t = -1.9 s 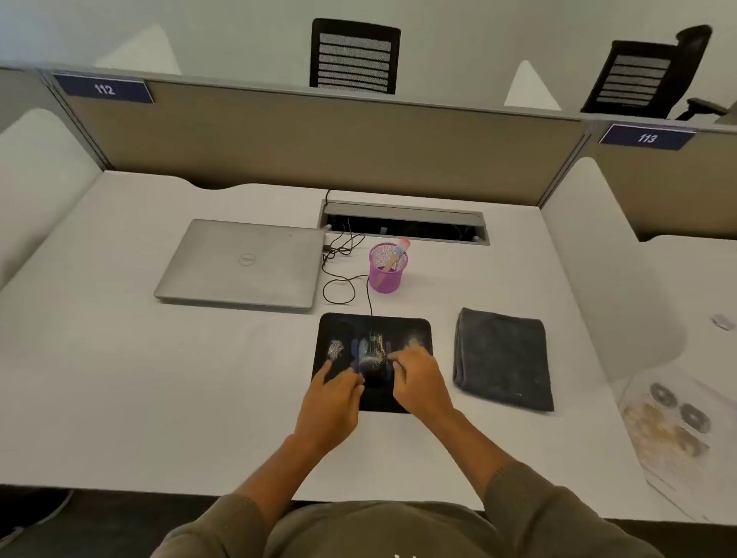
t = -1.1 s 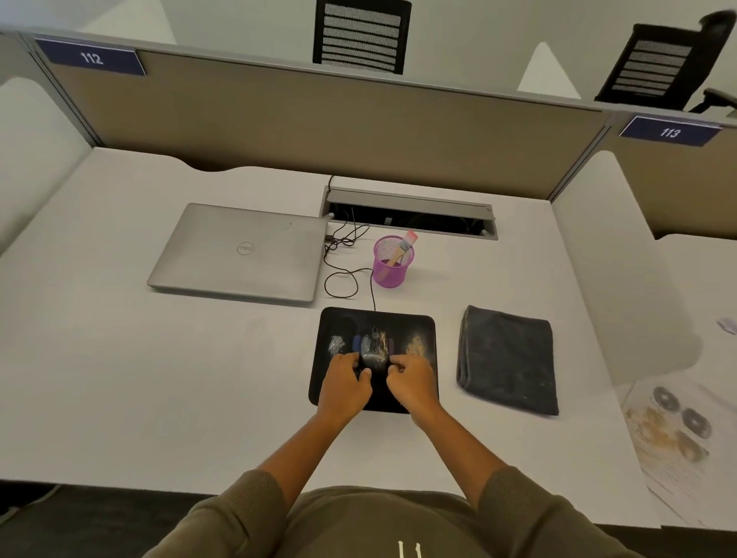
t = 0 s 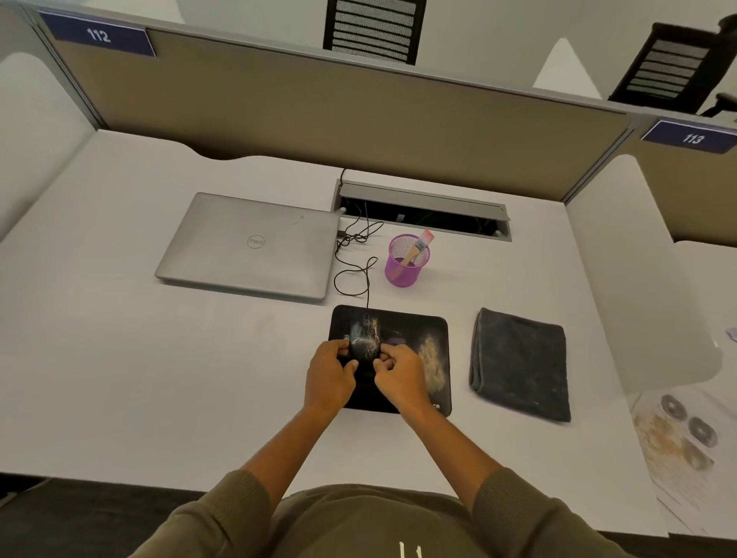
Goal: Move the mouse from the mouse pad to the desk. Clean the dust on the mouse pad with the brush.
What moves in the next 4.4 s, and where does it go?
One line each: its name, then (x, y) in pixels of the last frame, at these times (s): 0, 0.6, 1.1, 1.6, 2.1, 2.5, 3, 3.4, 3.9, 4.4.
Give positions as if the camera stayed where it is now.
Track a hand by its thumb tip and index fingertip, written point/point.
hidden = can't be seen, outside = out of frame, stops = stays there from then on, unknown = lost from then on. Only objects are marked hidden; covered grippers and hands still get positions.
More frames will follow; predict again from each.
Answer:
black wired mouse: (365, 338) (312, 347) (299, 349) stops
wooden brush with pink bristles: (415, 251) (415, 251) (415, 251) (415, 251) (415, 251) (415, 251) (409, 256) (411, 258) (439, 210) (443, 297)
left hand: (353, 362)/(346, 344) (300, 370)/(293, 352) (284, 370)/(279, 350) (285, 369)/(275, 350) (341, 344)/(332, 324) (403, 319)/(394, 281) (414, 314)/(405, 262) (414, 316)/(406, 265) (414, 315)/(402, 265) (391, 379)/(388, 355)
right hand: (378, 361)/(381, 345) (321, 370)/(331, 348) (302, 373)/(310, 355) (318, 368)/(324, 360) (368, 325)/(371, 307) (413, 268)/(412, 257) (410, 264)/(408, 245) (415, 256)/(418, 247) (455, 219)/(452, 221) (435, 295)/(439, 299)

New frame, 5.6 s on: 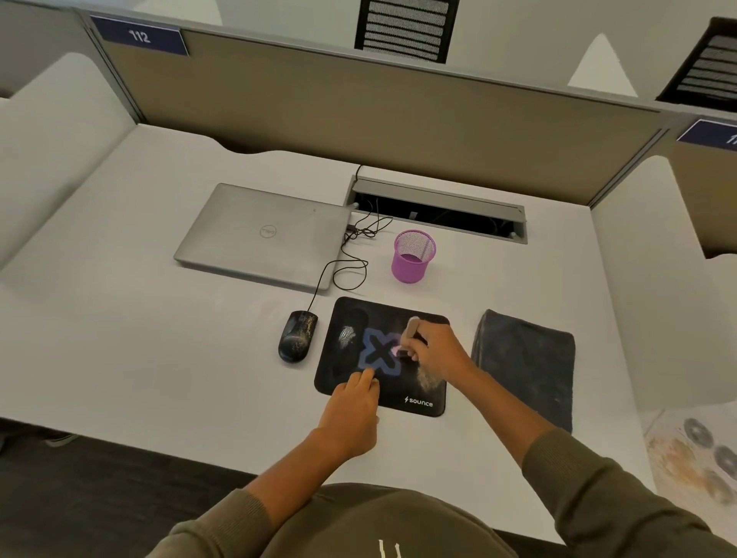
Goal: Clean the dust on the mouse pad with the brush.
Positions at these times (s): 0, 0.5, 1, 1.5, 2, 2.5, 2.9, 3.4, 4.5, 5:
wooden brush with pink bristles: (407, 338) (409, 351) (417, 362) (416, 385) (444, 377) (463, 336) (458, 310) (448, 324) (446, 333) (450, 357)
left hand: (381, 413)/(378, 377) (379, 415)/(378, 376) (377, 418)/(378, 377) (378, 421)/(378, 379) (376, 423)/(378, 379) (384, 424)/(381, 377) (393, 430)/(391, 377) stops
right hand: (408, 340)/(407, 340) (410, 352)/(408, 354) (410, 362)/(415, 367) (411, 392)/(407, 389) (440, 382)/(439, 379) (460, 337)/(465, 331) (457, 312)/(464, 305) (449, 328)/(453, 319) (449, 334)/(452, 325) (452, 356)/(457, 351)

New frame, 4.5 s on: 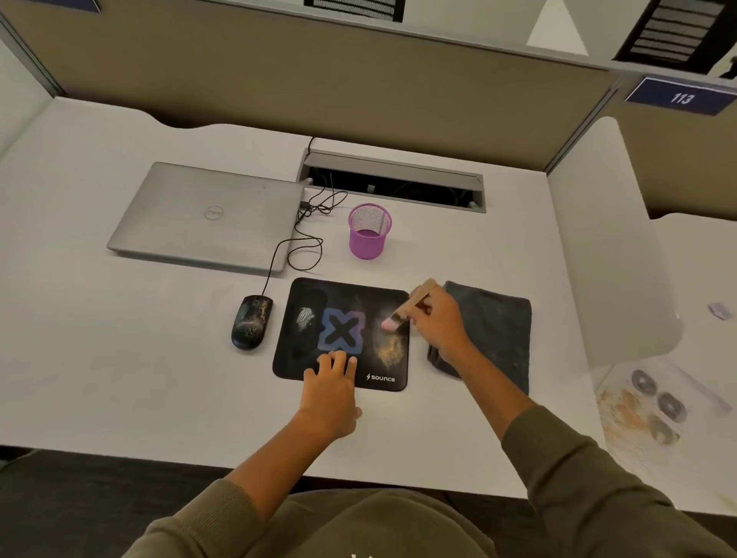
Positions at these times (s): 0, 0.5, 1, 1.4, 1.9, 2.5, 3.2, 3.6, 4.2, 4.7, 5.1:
wooden brush with pink bristles: (408, 307) (412, 331) (418, 334) (417, 330) (403, 325) (398, 320) (389, 317) (404, 314) (398, 324) (401, 335) (415, 331)
right hand: (409, 308)/(412, 299) (413, 329)/(418, 324) (419, 336)/(422, 332) (420, 333)/(422, 326) (406, 329)/(407, 320) (399, 322)/(399, 311) (390, 318)/(390, 307) (404, 317)/(405, 307) (398, 325)/(399, 315) (399, 337)/(399, 330) (413, 337)/(415, 330)

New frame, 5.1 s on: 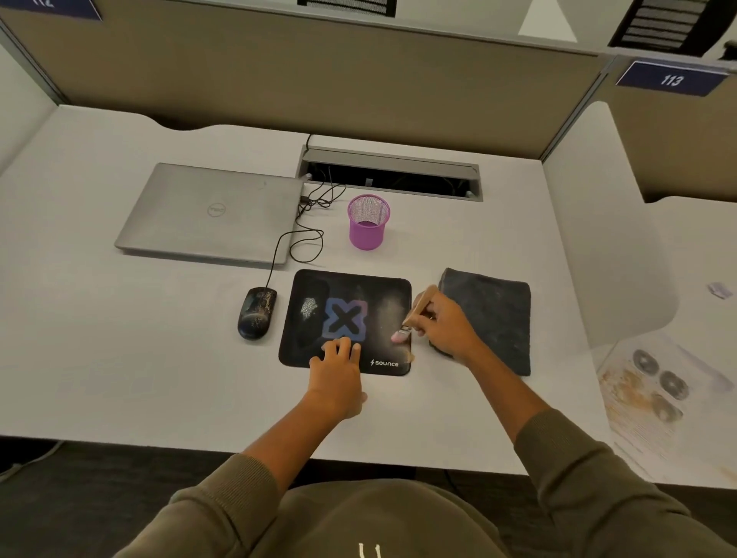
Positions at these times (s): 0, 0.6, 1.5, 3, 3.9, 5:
wooden brush with pink bristles: (416, 315) (423, 325) (418, 323) (422, 308) (416, 299) (383, 288)
right hand: (414, 322)/(416, 314) (424, 330)/(426, 326) (416, 327)/(420, 322) (422, 313)/(426, 306) (416, 306)/(419, 298) (386, 293)/(387, 283)

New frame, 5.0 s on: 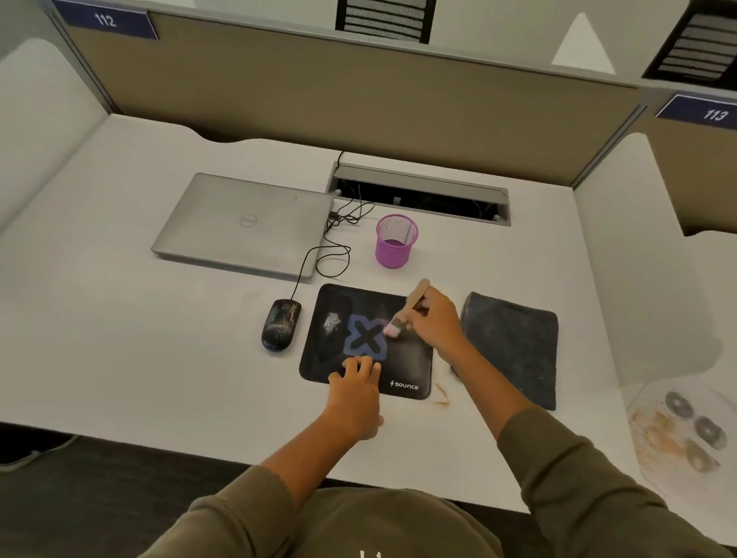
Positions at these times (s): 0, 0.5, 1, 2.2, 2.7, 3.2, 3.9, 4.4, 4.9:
wooden brush with pink bristles: (408, 308) (405, 315) (402, 331) (424, 346) (445, 315) (452, 312) (439, 349) (438, 347) (437, 316)
right hand: (410, 314)/(411, 304) (406, 318)/(409, 308) (403, 335)/(405, 323) (424, 350)/(425, 344) (440, 310)/(443, 315) (447, 309)/(446, 305) (434, 353)/(435, 365) (439, 359)/(434, 362) (432, 324)/(429, 329)

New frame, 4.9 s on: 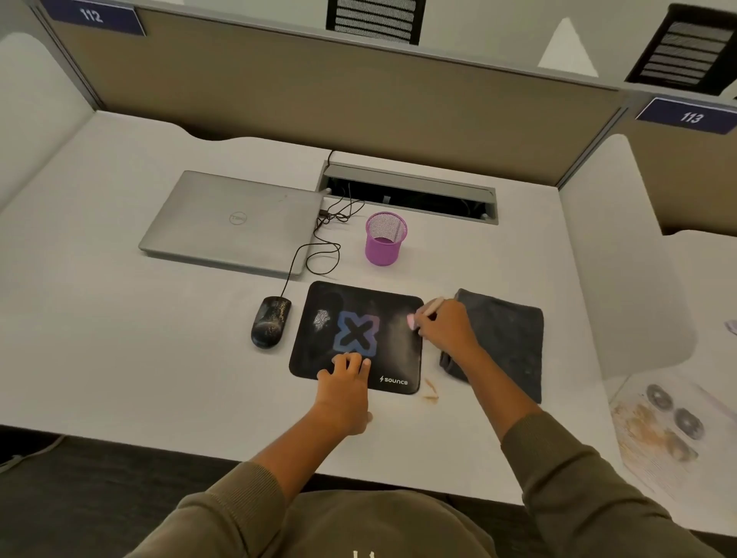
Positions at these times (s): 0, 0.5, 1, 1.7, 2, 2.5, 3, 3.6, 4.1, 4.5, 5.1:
wooden brush with pink bristles: (426, 312) (429, 310) (418, 318) (421, 358) (421, 357) (447, 338) (426, 351) (439, 339) (421, 341) (430, 332) (415, 335)
right hand: (421, 320)/(418, 325) (426, 315)/(422, 316) (416, 325)/(412, 328) (421, 366)/(423, 373) (416, 361)/(417, 364) (440, 339)/(443, 339) (420, 355)/(421, 355) (430, 341)/(432, 341) (419, 339)/(420, 339) (425, 332)/(426, 332) (414, 334)/(415, 334)

